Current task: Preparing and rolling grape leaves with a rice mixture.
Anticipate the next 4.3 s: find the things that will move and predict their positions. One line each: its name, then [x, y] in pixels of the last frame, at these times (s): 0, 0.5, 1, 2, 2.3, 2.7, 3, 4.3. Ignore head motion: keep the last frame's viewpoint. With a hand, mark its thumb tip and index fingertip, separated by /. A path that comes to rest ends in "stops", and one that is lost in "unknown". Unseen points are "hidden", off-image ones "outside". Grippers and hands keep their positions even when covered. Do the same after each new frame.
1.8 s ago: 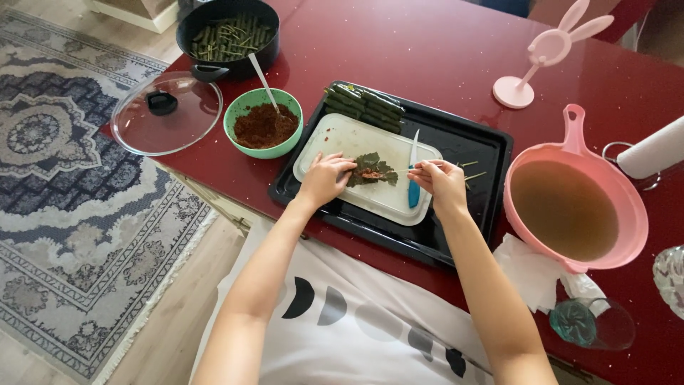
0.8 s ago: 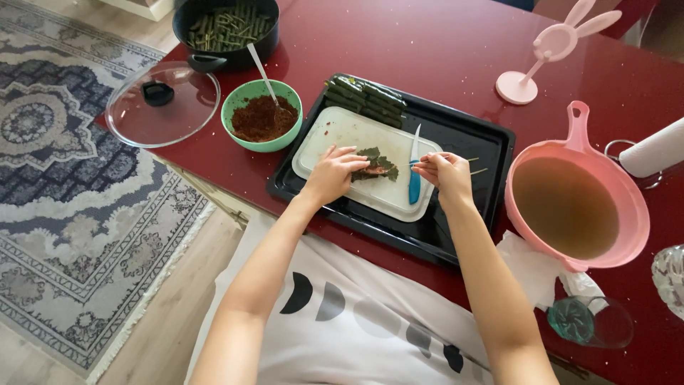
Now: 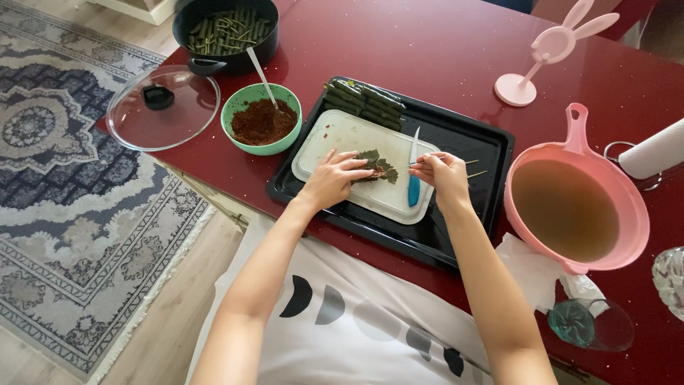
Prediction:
small metal teaspoon: [402, 167] [397, 170] [402, 163] [393, 183] [388, 186] [384, 187] [383, 179] [284, 141]
grape leaf with rice filling: [374, 168] [371, 168] [370, 168] [366, 170] [367, 170] [366, 170] [364, 170] [360, 177]
left hand: [349, 179]/[372, 171] [340, 176]/[358, 166] [341, 176]/[353, 163] [336, 179]/[345, 168] [338, 183]/[348, 170] [337, 181]/[351, 171] [327, 175]/[338, 161] [355, 176]/[353, 173]
right hand: [428, 156]/[422, 157] [421, 157]/[415, 160] [435, 155]/[426, 158] [422, 178]/[410, 181] [410, 181]/[399, 184] [410, 188]/[398, 189] [415, 184]/[402, 183] [343, 134]/[349, 127]

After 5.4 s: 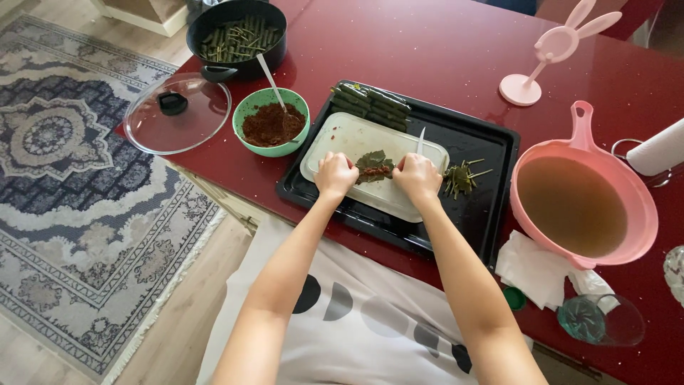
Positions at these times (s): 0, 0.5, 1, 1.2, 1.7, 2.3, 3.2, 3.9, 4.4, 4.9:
left hand: [353, 170]/[350, 168] [362, 166]/[357, 159] [363, 170]/[366, 160] [364, 177]/[369, 163] [365, 187]/[372, 174] [368, 179]/[373, 169] stops
right hand: [397, 171]/[400, 171] [388, 162]/[395, 158] [384, 174]/[385, 167] [383, 176]/[384, 168] [391, 179]/[384, 170] [390, 164]/[387, 157] [390, 174]/[383, 168] [383, 179]/[383, 171] stops

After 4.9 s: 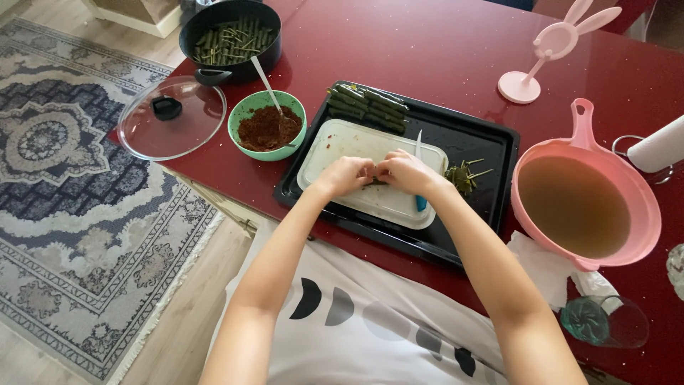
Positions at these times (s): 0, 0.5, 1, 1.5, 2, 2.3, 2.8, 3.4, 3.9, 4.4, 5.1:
grape leaf with rice filling: [375, 178] [375, 175] [374, 172] [378, 172] [372, 174] [370, 170] [366, 161] [387, 93] [387, 94] stops
left hand: [369, 179]/[371, 174] [366, 186]/[369, 181] [366, 185]/[370, 178] [367, 180]/[369, 177] [352, 163]/[349, 154] [351, 161]/[350, 154] [347, 162]/[348, 155] [355, 148]/[350, 148] [358, 143]/[355, 143] [377, 148]/[368, 150] [389, 171]/[392, 158]
right hand: [382, 181]/[376, 176] [388, 191]/[382, 178] [388, 180]/[375, 174] [381, 200]/[374, 181] [377, 189]/[370, 166] [378, 182]/[370, 163] [379, 167]/[371, 155] [389, 91]/[387, 85] [393, 89]/[396, 93] [394, 155]/[400, 150] [461, 180]/[459, 146]

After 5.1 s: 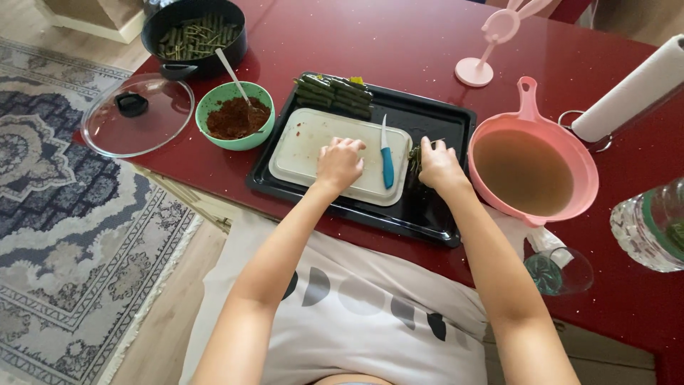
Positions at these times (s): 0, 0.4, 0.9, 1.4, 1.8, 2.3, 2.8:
bunch of grape leaf stems: [417, 161] [423, 163] [423, 168] [429, 164] [425, 166] [422, 153] [429, 146]
left hand: [362, 159]/[363, 147] [365, 165]/[365, 159] [364, 169]/[365, 164] [359, 167]/[360, 164] stops
right hand: [429, 166]/[426, 134] [414, 173]/[426, 145] [405, 159]/[431, 143] [419, 165]/[434, 162] [412, 161]/[437, 151] [421, 165]/[429, 154] [423, 154]/[432, 140]

